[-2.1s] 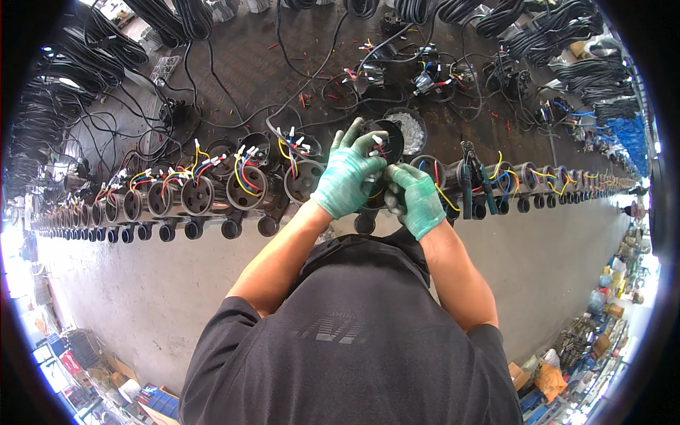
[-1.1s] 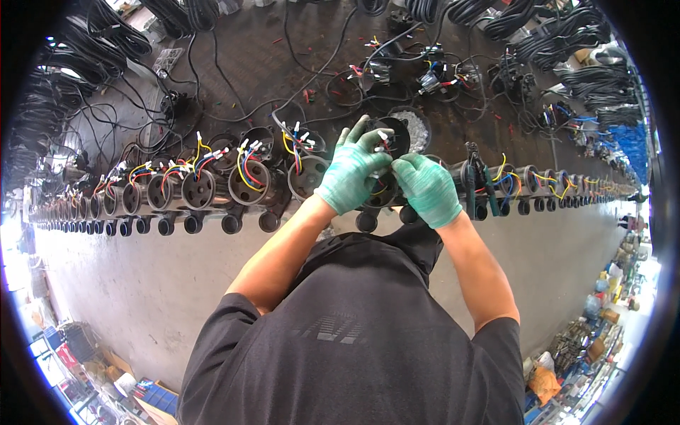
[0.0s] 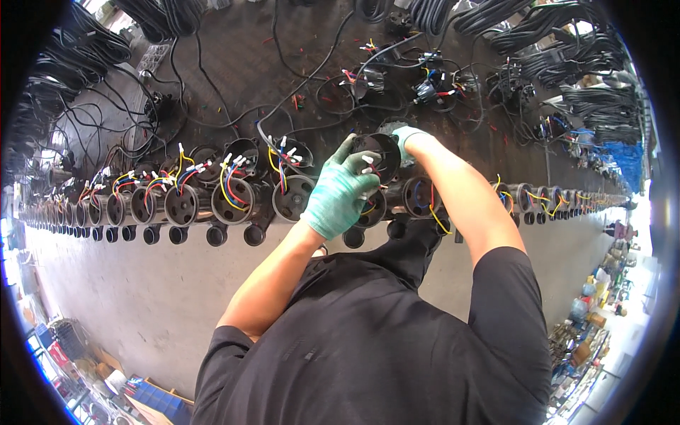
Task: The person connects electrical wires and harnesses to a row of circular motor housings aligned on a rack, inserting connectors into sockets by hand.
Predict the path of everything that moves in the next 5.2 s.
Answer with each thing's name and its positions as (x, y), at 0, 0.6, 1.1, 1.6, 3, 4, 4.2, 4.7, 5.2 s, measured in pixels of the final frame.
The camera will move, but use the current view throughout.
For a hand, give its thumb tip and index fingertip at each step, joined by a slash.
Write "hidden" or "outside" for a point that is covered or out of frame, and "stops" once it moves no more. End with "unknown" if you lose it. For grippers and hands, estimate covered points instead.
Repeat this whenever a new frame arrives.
green-handled crimping pliers: (467, 210) (467, 210) (467, 210) (467, 210) (382, 205) (532, 197) (530, 193) hidden hidden
round bowl of white wire caps: (394, 134) (394, 134) (394, 134) (394, 134) (394, 134) (394, 134) (394, 134) (394, 134) (420, 149)
small white wire cap: hidden (414, 128) (386, 182) (378, 183) (376, 174) hidden hidden hidden hidden
bundle of colored wires with white caps: (370, 166) (368, 162) (368, 162) (368, 164) (368, 161) (357, 165) (352, 160) (339, 154) (341, 156)
left hand: (365, 189)/(377, 183) (369, 184)/(376, 180) (367, 183)/(377, 178) (369, 186)/(375, 179) (364, 184)/(372, 179) (360, 178)/(364, 173) (356, 178)/(361, 172) (347, 169)/(346, 165) (347, 167)/(342, 157)
right hand: (397, 155)/(395, 153) (418, 133)/(418, 134) (394, 185)/(397, 177) (393, 180)/(399, 179) (383, 232)/(400, 188) (516, 197)/(534, 178) (519, 197)/(530, 181) (459, 156)/(448, 140) (444, 151)/(432, 150)

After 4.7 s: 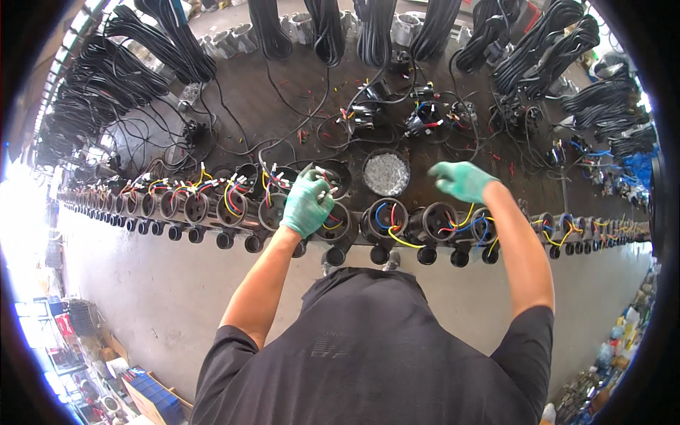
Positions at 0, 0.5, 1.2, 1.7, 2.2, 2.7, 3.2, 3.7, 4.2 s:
round bowl of white wire caps: (386, 173) (412, 181) (479, 186) stops
black motor cover with power cord: (365, 115) (365, 115) (367, 113) (391, 105) (397, 148) (396, 167) (408, 176) (401, 170) (428, 166)
bundle of colored wires with white caps: (324, 181) (326, 183) (332, 188) (335, 185) (348, 202) stops
left hand: (330, 194)/(329, 190) (331, 192)/(327, 183) (335, 193)/(330, 187) (338, 187)/(334, 181) (369, 129)/(376, 136) (243, 37)/(288, 67) (293, 1)/(343, 30) outside/(323, 38) (178, 106)/(223, 128)
right hand: (444, 185)/(436, 170) (444, 184)/(435, 184) (356, 93)/(356, 88) (484, 71)/(460, 72) (480, 95)/(433, 58) (409, 127)/(406, 123) (396, 129)/(390, 126) (379, 148)/(373, 145) (423, 140)/(417, 135)

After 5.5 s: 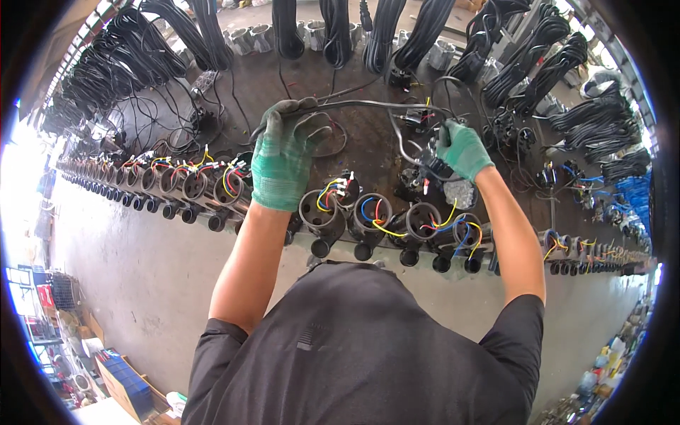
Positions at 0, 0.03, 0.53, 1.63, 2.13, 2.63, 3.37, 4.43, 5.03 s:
black motor cover with power cord: (436, 161) (436, 160) (412, 137) (400, 153) (420, 154) (385, 111) (281, 182) (382, 41) (384, 161)
black motor cover with capacitor and cord: (387, 152) (387, 152) (387, 152) (387, 152) (387, 152) (387, 152) (378, 152) (449, 121) (449, 121)
left hand: (267, 117)/(295, 103) (267, 117)/(295, 103) (275, 114)/(313, 97) unknown
right hand: (438, 142)/(444, 140) (439, 139)/(445, 137) (404, 127)/(404, 121) (389, 162)/(393, 150) (414, 120)/(413, 133) (380, 90)/(391, 80) (399, 198)/(364, 170) (529, 193)/(517, 173) (483, 316)/(475, 281)

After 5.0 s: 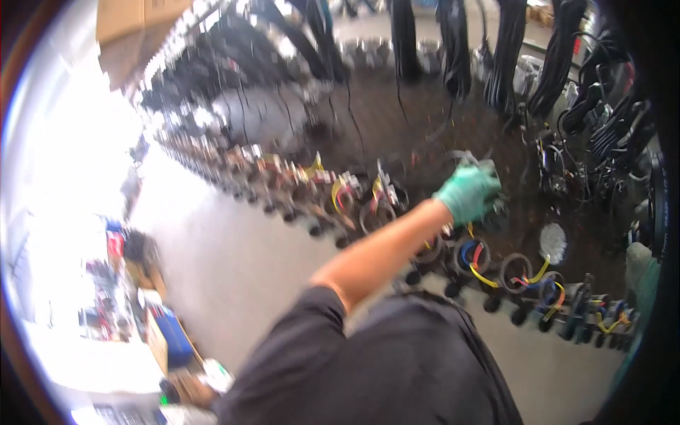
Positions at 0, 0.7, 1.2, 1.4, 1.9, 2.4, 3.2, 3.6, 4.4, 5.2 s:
black motor cover with power cord: (491, 207) (482, 223) (475, 214) (485, 215) (475, 220) (461, 219) (489, 216) (521, 208) (466, 223) (450, 236)
left hand: (494, 202)/(492, 193) (476, 216)/(480, 207) (466, 200)/(464, 197) (474, 198)/(477, 194) (468, 213)/(459, 210) (451, 215)/(448, 213) (484, 202)/(481, 195) (513, 163)/(519, 152) (459, 219)/(464, 198) (441, 235)/(445, 209)
right hand: (542, 387)/(548, 356) (496, 372)/(503, 343) (492, 367)/(503, 335) (494, 378)/(513, 341) unknown

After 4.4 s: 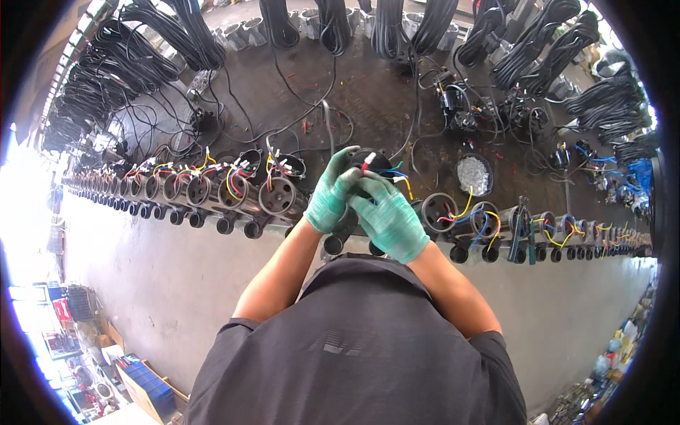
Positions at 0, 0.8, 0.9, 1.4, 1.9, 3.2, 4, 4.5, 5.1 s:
black motor cover with power cord: (368, 172) (351, 189) (349, 188) (355, 185) (348, 186) (357, 190) (362, 177) (366, 175) (379, 177)
left hand: (358, 170)/(360, 148) (340, 191)/(343, 165) (337, 190)/(340, 164) (351, 188)/(345, 161) (345, 188)/(339, 162) (347, 190)/(349, 166) (350, 164)/(343, 146) (373, 190)/(380, 174) (378, 193)/(381, 185)
right hand: (364, 210)/(352, 199) (481, 167)/(465, 188) (450, 156)/(444, 167) (392, 161)/(388, 173) (413, 179)/(409, 160) (381, 181)/(388, 174) (390, 169)/(387, 174) (383, 183)/(388, 181) (417, 192)/(419, 185)

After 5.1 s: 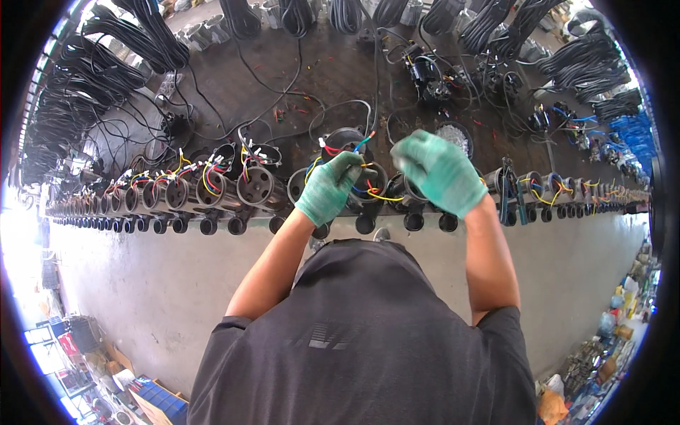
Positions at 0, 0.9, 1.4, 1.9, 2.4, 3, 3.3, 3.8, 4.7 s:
yellow motor lead wire: (384, 197) (377, 188) (376, 182) (373, 183) (371, 182) (372, 184) (372, 186) (373, 182) (369, 170)
left hand: (359, 170)/(362, 162) (372, 182)/(376, 173) (369, 188)/(373, 175) (365, 190)/(370, 180) (366, 189)/(370, 180) (365, 190)/(370, 181) (364, 191)/(370, 183) (364, 195)/(369, 183) (356, 174)/(357, 166)
right hand: (399, 164)/(400, 156) (393, 185)/(389, 177) (386, 185)/(384, 179) (378, 186)/(375, 196) (378, 192)/(378, 184) (380, 194)/(379, 187) (387, 187)/(378, 198) (379, 188)/(380, 184) (449, 153)/(447, 152)

